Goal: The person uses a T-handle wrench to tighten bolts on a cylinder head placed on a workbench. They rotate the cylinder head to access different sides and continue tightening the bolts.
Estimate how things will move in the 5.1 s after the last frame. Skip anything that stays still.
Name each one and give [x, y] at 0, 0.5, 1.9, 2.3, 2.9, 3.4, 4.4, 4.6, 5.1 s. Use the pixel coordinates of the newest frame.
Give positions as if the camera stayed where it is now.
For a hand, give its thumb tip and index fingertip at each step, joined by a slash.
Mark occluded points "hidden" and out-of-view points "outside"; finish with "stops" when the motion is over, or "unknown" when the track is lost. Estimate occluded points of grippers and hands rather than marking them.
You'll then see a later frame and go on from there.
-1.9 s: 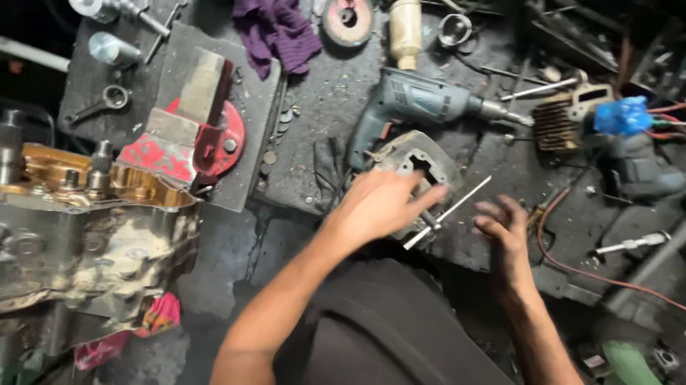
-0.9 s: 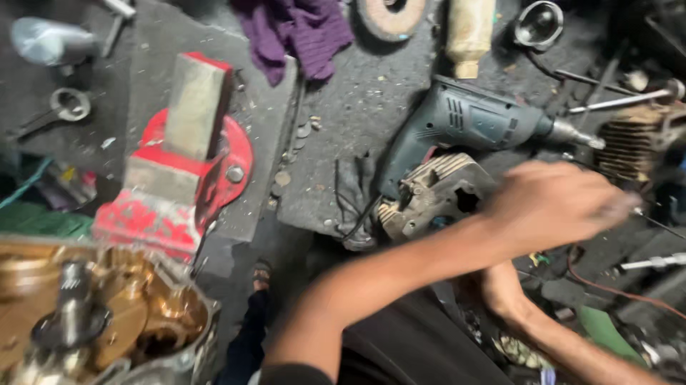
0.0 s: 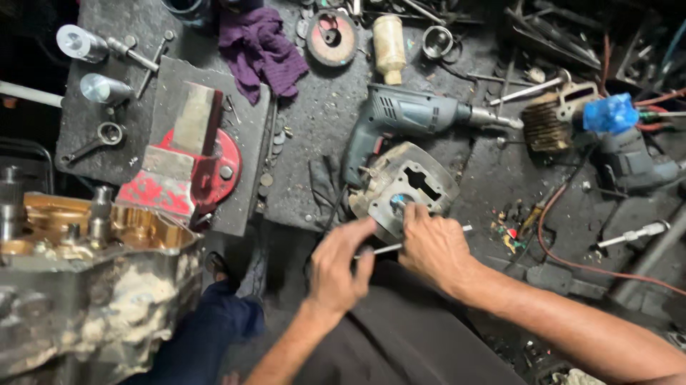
metal T-handle wrench: [397, 247] hidden hidden [428, 240] [393, 242] [393, 243] [394, 245] [403, 236] [429, 238]
left hand: [373, 248]/[375, 232] [487, 165]/[484, 158] [473, 165]/[470, 169] [526, 180]/[514, 183] [367, 234]/[371, 222] [505, 185]/[497, 177] [360, 249]/[374, 240] [351, 197]/[378, 194] [533, 173]/[519, 176]
right hand: [413, 244]/[417, 211] [425, 222]/[421, 220] [419, 234]/[423, 225] [442, 224]/[429, 219] [402, 237]/[411, 212] [424, 212]/[420, 231] [411, 238]/[413, 210] [423, 248]/[418, 220] [436, 223]/[425, 221]

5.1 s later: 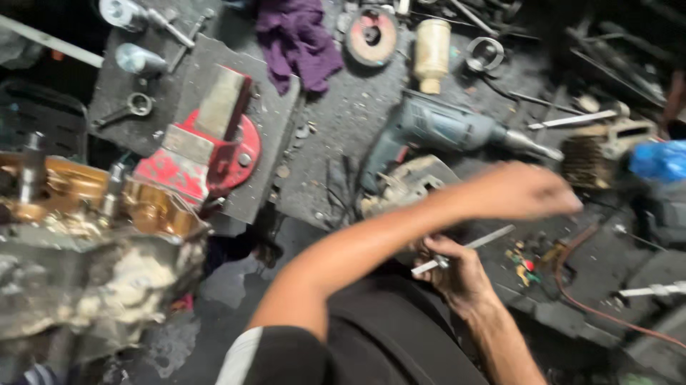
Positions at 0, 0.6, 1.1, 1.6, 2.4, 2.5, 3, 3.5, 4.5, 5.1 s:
metal T-handle wrench: [441, 261] [427, 251] [402, 267] [429, 276] [416, 241] [421, 238] [449, 263] [417, 271] [444, 261] [410, 270]
silver cylinder head: [413, 192] [413, 192] [413, 192] [413, 192] [403, 205] [409, 204] [421, 205] stops
left hand: [564, 219]/[547, 217] [412, 273]/[396, 269] [365, 274]/[378, 262] [545, 225]/[535, 219] [360, 244]/[366, 194] [367, 251]/[372, 202] [418, 274]/[414, 263] [378, 296]/[387, 280] [560, 210]/[562, 204] [372, 278]/[374, 270]
right hand: [450, 248]/[439, 243] [432, 273]/[436, 226] [420, 254]/[429, 228] [433, 242]/[423, 250] [434, 263]/[436, 227] [438, 260]/[441, 224] [511, 267]/[544, 234] [438, 266]/[436, 237] [451, 245]/[444, 236] [430, 268]/[434, 235]

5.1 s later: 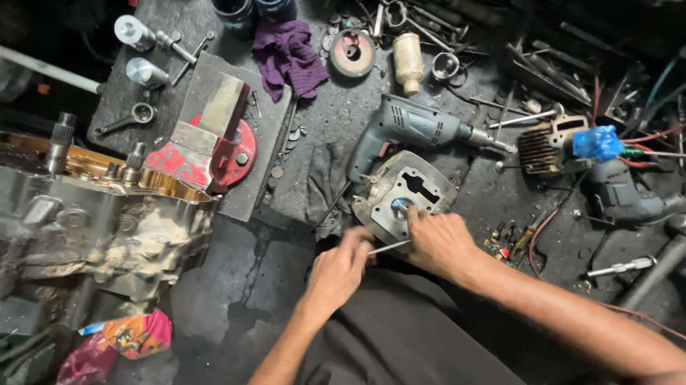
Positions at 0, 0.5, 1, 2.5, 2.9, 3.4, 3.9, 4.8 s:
metal T-handle wrench: [403, 243] [404, 219] [428, 235] [430, 265] [430, 235] [393, 245] [395, 244] [399, 242]
left hand: [370, 247]/[371, 243] [401, 168]/[407, 159] [510, 167]/[497, 170] [526, 218]/[515, 216] [453, 186]/[427, 197] [363, 239]/[373, 233] [488, 159]/[482, 161] [373, 229]/[374, 227]
right hand: [420, 244]/[421, 215] [413, 247]/[413, 231] [447, 224]/[440, 219] [430, 234]/[423, 244] [483, 230]/[489, 207] [411, 243]/[415, 215] [419, 240]/[417, 239] [415, 249]/[416, 215]

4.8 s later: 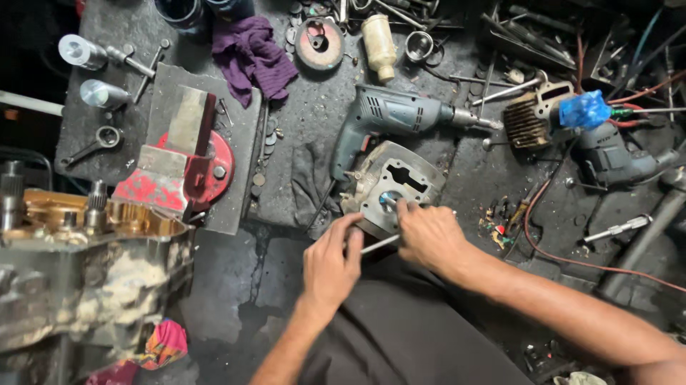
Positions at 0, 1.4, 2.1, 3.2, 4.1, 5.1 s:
metal T-handle wrench: [392, 238] [403, 232] [420, 257] [389, 235] [421, 224] [394, 236]
left hand: [363, 234]/[364, 229] [373, 240]/[369, 240] [498, 176]/[489, 179] [370, 230]/[372, 231] [427, 212]/[401, 225] [500, 205]/[489, 208]
right hand: [410, 241]/[408, 207] [420, 243]/[413, 207] [418, 216]/[407, 222] [403, 242]/[403, 204] [467, 217]/[480, 179] [385, 220]/[381, 230]

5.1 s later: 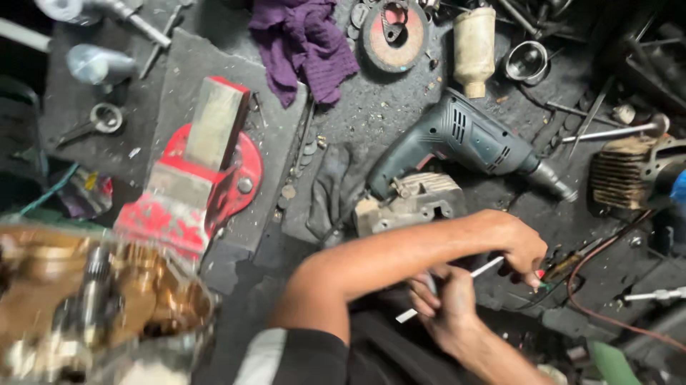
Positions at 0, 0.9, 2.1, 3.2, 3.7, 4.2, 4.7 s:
metal T-handle wrench: [439, 289] [425, 285] [492, 355] [426, 258] [477, 360] [552, 328] [553, 303]
silver cylinder head: [414, 211] [408, 219] [434, 232] stops
left hand: [572, 282]/[550, 274] [378, 300]/[391, 244] [468, 344]/[454, 343] [547, 255]/[541, 241] [553, 230]/[555, 210] [303, 291]/[308, 282] [334, 226]/[320, 220]
right hand: [432, 267]/[426, 277] [462, 272]/[470, 234] [521, 323]/[517, 284] [457, 279]/[451, 271] [513, 347]/[480, 317] [558, 325]/[533, 328] [525, 290]/[543, 279]

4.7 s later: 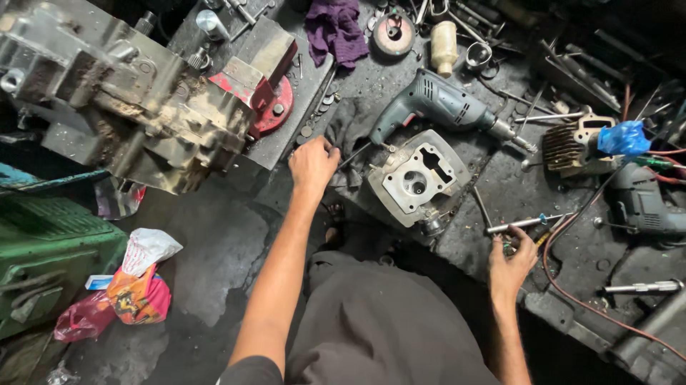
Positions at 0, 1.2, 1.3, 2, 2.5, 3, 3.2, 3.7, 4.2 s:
dark grey rag: [347, 134] [449, 226] [470, 194] [414, 189] [425, 197] [403, 191] [460, 180] [465, 202] [449, 212]
left hand: [337, 150]/[327, 148] [393, 241]/[390, 230] [391, 232]/[385, 210] [392, 226]/[384, 188] [386, 227]/[383, 186] [383, 218]/[387, 186] [382, 224]/[386, 187] [381, 223]/[384, 188] [391, 218]/[389, 189]
right hand: [496, 240]/[511, 230] [463, 211]/[470, 192] [454, 201]/[467, 177] [430, 215]/[419, 188] [435, 179]/[431, 178] [423, 210]/[420, 187] [467, 203]/[465, 182] [469, 179]/[460, 174] [453, 205]/[449, 189]

